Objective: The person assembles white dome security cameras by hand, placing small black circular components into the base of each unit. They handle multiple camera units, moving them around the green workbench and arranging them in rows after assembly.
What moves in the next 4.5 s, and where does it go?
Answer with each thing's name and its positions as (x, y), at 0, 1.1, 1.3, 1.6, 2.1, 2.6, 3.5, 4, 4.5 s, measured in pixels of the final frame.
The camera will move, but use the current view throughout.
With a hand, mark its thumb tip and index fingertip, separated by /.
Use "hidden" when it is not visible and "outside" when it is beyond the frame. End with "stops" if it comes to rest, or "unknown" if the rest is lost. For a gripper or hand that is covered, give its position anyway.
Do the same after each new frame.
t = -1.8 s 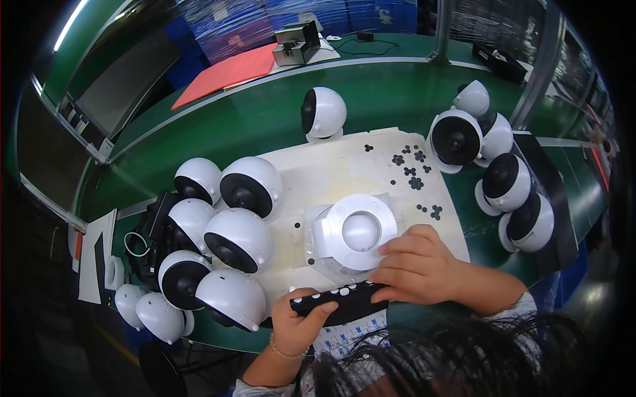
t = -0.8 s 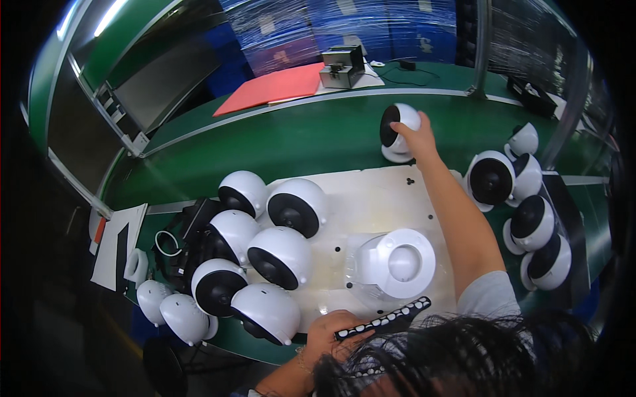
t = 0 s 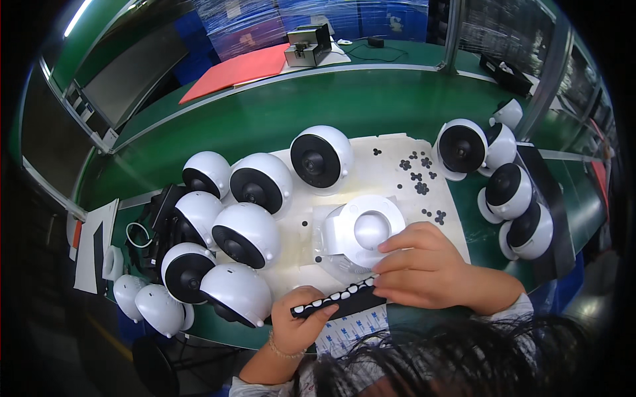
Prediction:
white dome camera: (363, 231) (363, 231) (363, 231) (363, 231) (364, 231) (363, 241) (359, 244) (360, 237) (360, 238)
sheet of black adhesive dots: (340, 299) (347, 295) (348, 296) (354, 294) (369, 292) (369, 304) (369, 302) (365, 297) (365, 297)
left hand: (332, 307)/(324, 304) (332, 307)/(322, 300) (335, 307)/(327, 301) (338, 307)/(327, 302) (348, 302)/(347, 289) (339, 329)/(343, 311) (343, 327)/(351, 308) (348, 311)/(353, 294) (348, 309)/(354, 293)
right hand: (387, 288)/(385, 278) (409, 278)/(394, 275) (408, 277)/(391, 272) (402, 285)/(400, 272) (404, 230)/(409, 176) (400, 222)/(402, 164) (370, 236)/(371, 180) (384, 273)/(382, 268) (375, 271)/(373, 267)

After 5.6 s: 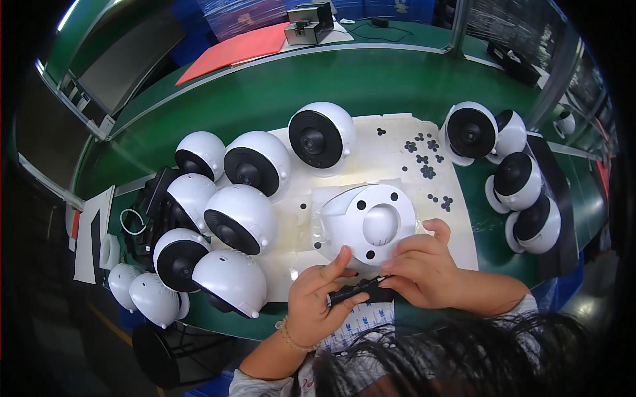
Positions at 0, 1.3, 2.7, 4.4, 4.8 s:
white dome camera: (368, 224) (373, 219) (490, 95) stops
white dome camera: (322, 136) (322, 136) (316, 122) (369, 222) (369, 222)
sheet of black adhesive dots: (363, 291) (371, 279) (379, 284) (354, 294) (347, 299)
left hand: (360, 299)/(351, 288) (353, 295)/(344, 286) (360, 307)/(363, 280) (356, 298)/(348, 288) (350, 302)/(348, 291)
right hand: (385, 290)/(383, 269) (411, 249)/(410, 228) (340, 166)/(335, 146) (380, 301)/(363, 299) (365, 325)/(350, 313)

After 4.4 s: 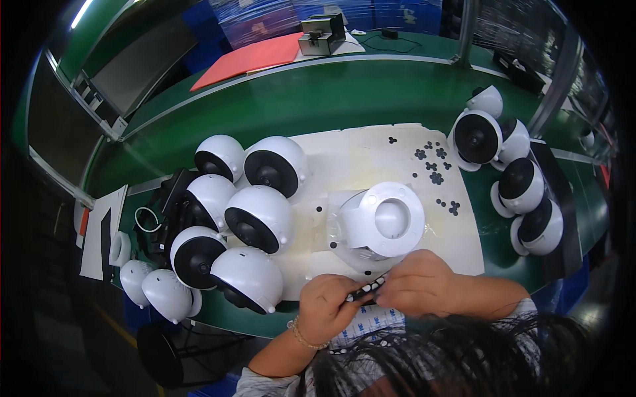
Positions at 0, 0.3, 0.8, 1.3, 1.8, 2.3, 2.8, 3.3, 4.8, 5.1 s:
sheet of black adhesive dots: (368, 290) (361, 294) (394, 281) (394, 282) (395, 280) (393, 282) (390, 283) (390, 283) (391, 278) (387, 280)
left hand: (368, 295)/(362, 285) (362, 300)/(362, 288) (374, 299)/(371, 286) (372, 305)/(366, 289) (375, 309)/(367, 288) (371, 300)/(369, 284) (370, 300)/(371, 283) (372, 292)/(371, 282) stops
right hand: (392, 297)/(377, 293) (378, 318)/(365, 305) (422, 202)/(416, 157) (419, 207)/(417, 154) (419, 209)/(407, 166) (404, 218)/(403, 172) (391, 222)/(386, 188) (405, 258)/(403, 249) (419, 256)/(423, 249) (405, 287)/(408, 284)

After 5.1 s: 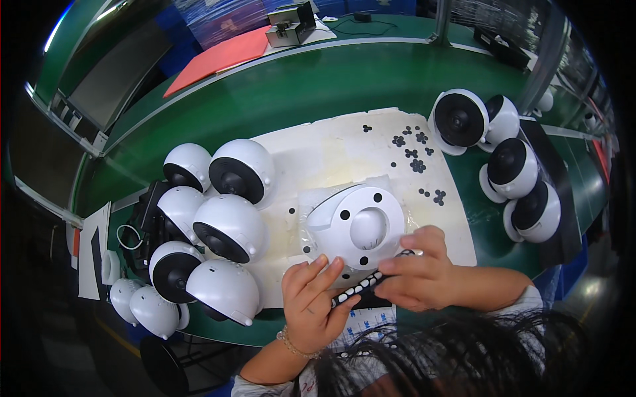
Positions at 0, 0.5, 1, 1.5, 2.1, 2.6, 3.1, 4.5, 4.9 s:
white dome camera: (356, 224) (356, 225) (358, 225) (360, 72) (506, 79) stops
white dome camera: (460, 119) (460, 119) (460, 119) (460, 119) (460, 119) (434, 137) (353, 221) stops
sheet of black adhesive dots: (366, 285) (373, 283) (375, 281) (388, 288) (391, 290) (389, 300) (359, 291) (351, 295) (357, 287)
left hand: (353, 296)/(341, 287) (354, 296)/(343, 287) (355, 298)/(343, 290) (358, 325)/(362, 297) (355, 323)/(378, 303) (351, 329)/(373, 308) (340, 304)/(342, 289) (343, 298)/(336, 291) (341, 298)/(345, 285)

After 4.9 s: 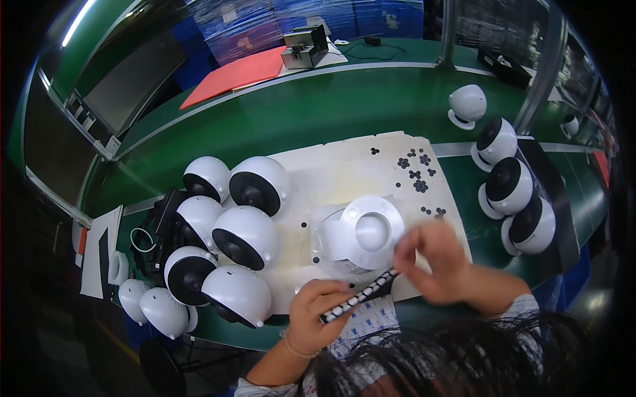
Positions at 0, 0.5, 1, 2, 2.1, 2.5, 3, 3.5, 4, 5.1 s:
white dome camera: (362, 233) (364, 237) (363, 242) (355, 236) (354, 237) (356, 240) (354, 237) (351, 236) (348, 236) (365, 239)
left hand: (347, 305)/(352, 292) (352, 311)/(357, 295) (350, 316)/(357, 296) (357, 315)/(360, 291) (356, 314)/(360, 290) (351, 312)/(362, 289) (353, 312)/(361, 290) (347, 311)/(361, 289) (347, 306)/(360, 287) (355, 308)/(348, 295)
right hand: (399, 266)/(388, 247) (394, 215)/(399, 152) (401, 217)/(409, 172) (369, 227)/(362, 181) (372, 228)/(364, 189) (377, 226)/(369, 190) (370, 225)/(363, 192) (378, 240)/(368, 225) (379, 268)/(377, 264) (392, 292)/(390, 272)

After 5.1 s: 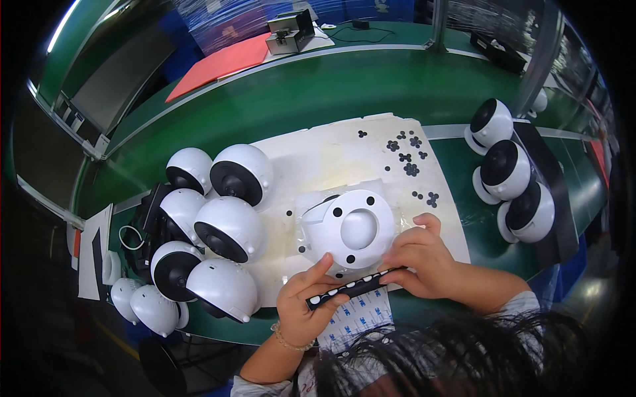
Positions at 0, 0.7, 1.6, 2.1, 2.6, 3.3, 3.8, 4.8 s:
white dome camera: (349, 228) (349, 224) (346, 222) (345, 223) (348, 205) (391, 81) stops
white dome camera: (241, 175) (241, 175) (241, 175) (241, 175) (241, 175) (241, 175) (275, 156) (347, 222)
sheet of black adhesive dots: (356, 288) (360, 280) (360, 281) (360, 282) (366, 286) (377, 288) (378, 286) (343, 287)
left hand: (345, 300)/(336, 286) (346, 295)/(336, 284) (348, 296)/(337, 286) (346, 295)/(335, 286) (353, 304)/(343, 294) (346, 321)/(369, 294) (338, 318)/(369, 296) (328, 297)/(321, 286)
right hand: (382, 283)/(378, 262) (390, 248)/(388, 240) (388, 249)/(386, 243) (389, 253)/(385, 244) (405, 182)/(390, 178) (302, 210)/(292, 199) (285, 184)/(284, 170) (380, 285)/(370, 261)

